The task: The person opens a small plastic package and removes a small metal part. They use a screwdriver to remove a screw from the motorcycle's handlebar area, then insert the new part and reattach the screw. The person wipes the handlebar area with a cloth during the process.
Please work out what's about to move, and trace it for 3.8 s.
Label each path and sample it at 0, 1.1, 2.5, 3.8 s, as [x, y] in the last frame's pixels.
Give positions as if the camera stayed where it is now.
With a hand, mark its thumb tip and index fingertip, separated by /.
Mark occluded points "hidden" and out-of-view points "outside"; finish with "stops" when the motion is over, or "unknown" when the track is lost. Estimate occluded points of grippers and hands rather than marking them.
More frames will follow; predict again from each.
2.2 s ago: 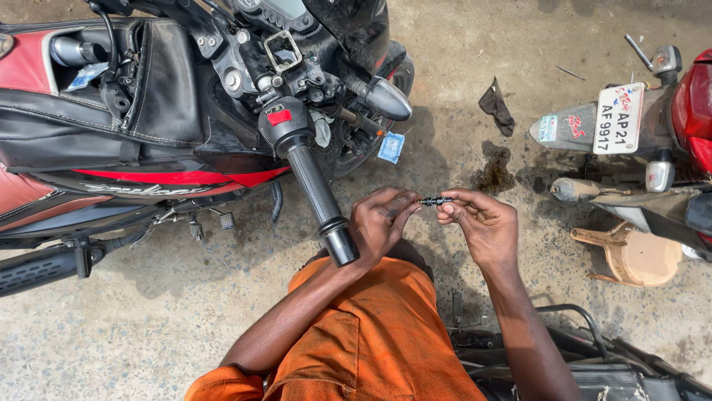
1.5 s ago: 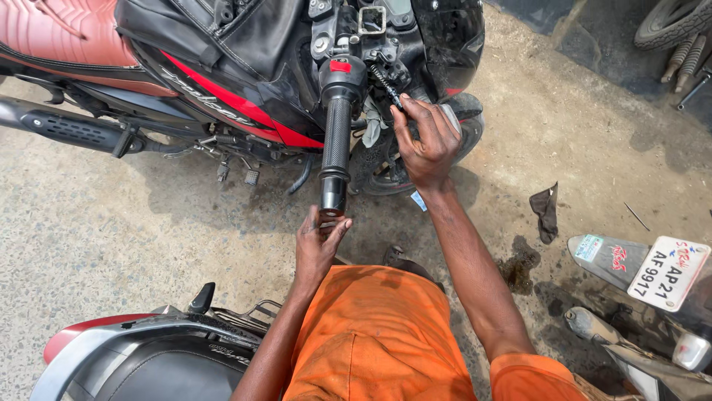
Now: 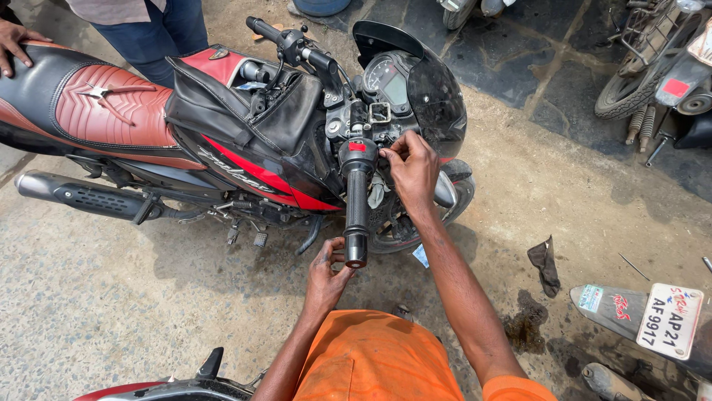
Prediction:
left hand: [357, 260]/[349, 241] [356, 199]/[347, 165] unknown
right hand: [382, 150]/[398, 152] [382, 151]/[396, 153] [569, 195]/[543, 183] [328, 254]/[337, 261]

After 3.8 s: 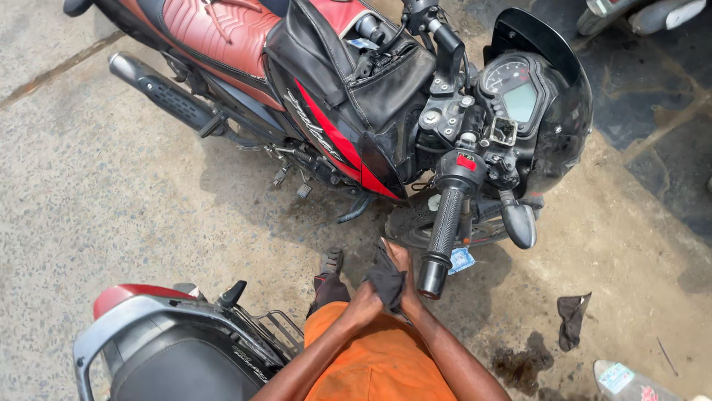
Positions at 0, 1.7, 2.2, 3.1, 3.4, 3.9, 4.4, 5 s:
dark grey cloth: [386, 281] hidden [536, 370] [468, 94] [473, 115] [475, 123] [478, 115] [483, 114]
red-handled screwdriver: hidden hidden hidden [483, 177] [477, 185] [470, 189] [470, 198] [462, 202]
right hand: [374, 242]/[379, 250] outside [529, 381]/[521, 394] [479, 181]/[505, 154] [478, 192]/[501, 162] [479, 201]/[499, 167] [472, 190]/[486, 174] [474, 191]/[481, 172]

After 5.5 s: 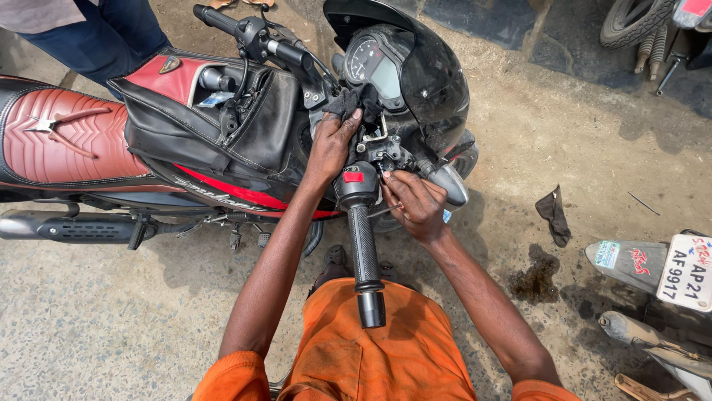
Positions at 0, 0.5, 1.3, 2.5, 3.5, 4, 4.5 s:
dark grey cloth: [354, 102] [349, 100] [351, 102] [396, 104] [396, 120] [391, 123] [388, 122]
red-handled screwdriver: [386, 193] [393, 184] [434, 182] [390, 230] [384, 252] [380, 255] [375, 254]
left hand: [359, 112]/[360, 109] [356, 111]/[358, 105] [356, 110]/[356, 101] [394, 92]/[397, 105] [402, 137]/[411, 126] [396, 137]/[403, 131] [389, 117]/[372, 145]
right hand: [384, 184]/[384, 174] [385, 181]/[382, 167] [401, 179]/[410, 169] [391, 244]/[394, 220] [385, 265]/[389, 243] [378, 265]/[383, 243] [376, 261]/[376, 240]

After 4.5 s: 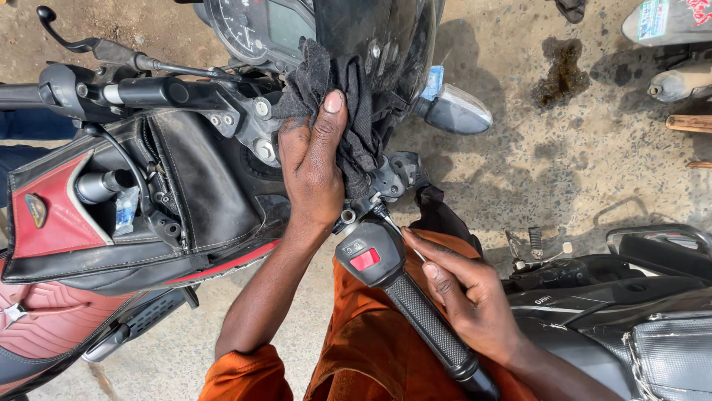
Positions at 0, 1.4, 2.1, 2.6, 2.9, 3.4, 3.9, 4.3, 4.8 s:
dark grey cloth: [339, 106] [323, 128] [322, 132] [322, 127] [325, 126] [322, 127] [322, 127] [322, 127] [311, 109]
red-handled screwdriver: [421, 256] [404, 253] [405, 255] [402, 255] [403, 253] [413, 268] [403, 253] [399, 254] [419, 255]
left hand: [337, 102]/[340, 146] [333, 145]/[328, 119] [330, 151]/[323, 124] [329, 147]/[323, 121] [330, 145]/[325, 120] [328, 147]/[323, 121] [328, 149]/[322, 120] [329, 144]/[323, 118] [293, 113]/[308, 114]
right hand: [429, 267]/[411, 236] [434, 283]/[415, 244] [432, 284]/[415, 248] [430, 277]/[409, 243] [431, 286]/[408, 249] [421, 282]/[406, 248] [429, 286]/[409, 250] [426, 290]/[406, 251] [433, 271]/[419, 249]

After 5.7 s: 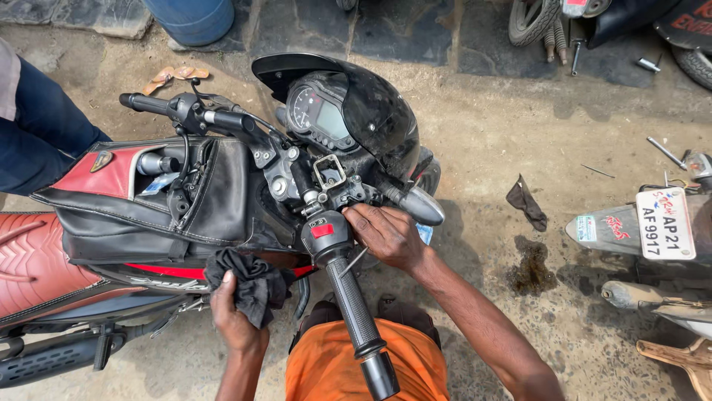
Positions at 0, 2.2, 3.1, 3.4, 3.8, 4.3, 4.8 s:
small black brake piston: [347, 219] [347, 219] [347, 219] [347, 219] [356, 239] [368, 267] [382, 298]
dark grey cloth: [251, 284] [338, 317] [344, 313] [351, 296] [351, 308] [355, 333] [377, 318]
red-handled screwdriver: [360, 255] hidden [397, 232] [416, 233] [411, 251] [422, 233] [372, 237]
left hand: [227, 274]/[240, 259] [295, 305]/[307, 302] [314, 302]/[316, 301] [335, 289]/[337, 296] [337, 303]/[346, 308] [350, 324]/[361, 329] [375, 323]/[371, 334]

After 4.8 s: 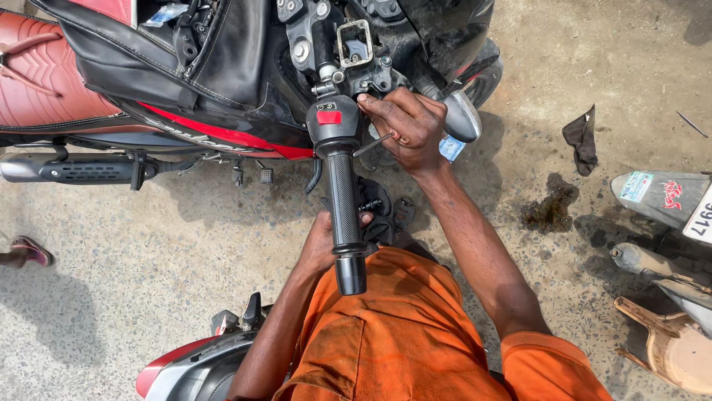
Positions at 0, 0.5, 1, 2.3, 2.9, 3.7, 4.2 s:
small black brake piston: [373, 205] [375, 202] [389, 208] hidden outside outside outside
small coil spring: hidden hidden [430, 172] hidden hidden outside outside
dark grey cloth: [374, 217] [378, 215] [382, 213] [623, 230] outside outside outside
red-handled screwdriver: [388, 136] [379, 142] [478, 186] hidden outside outside outside
left hand: [370, 221]/[365, 229] [375, 214]/[366, 213] [385, 219]/[368, 224] [635, 212]/[624, 206] outside outside outside
right hand: [363, 110]/[360, 97] [365, 112]/[363, 97] [436, 169]/[441, 159] outside outside outside outside

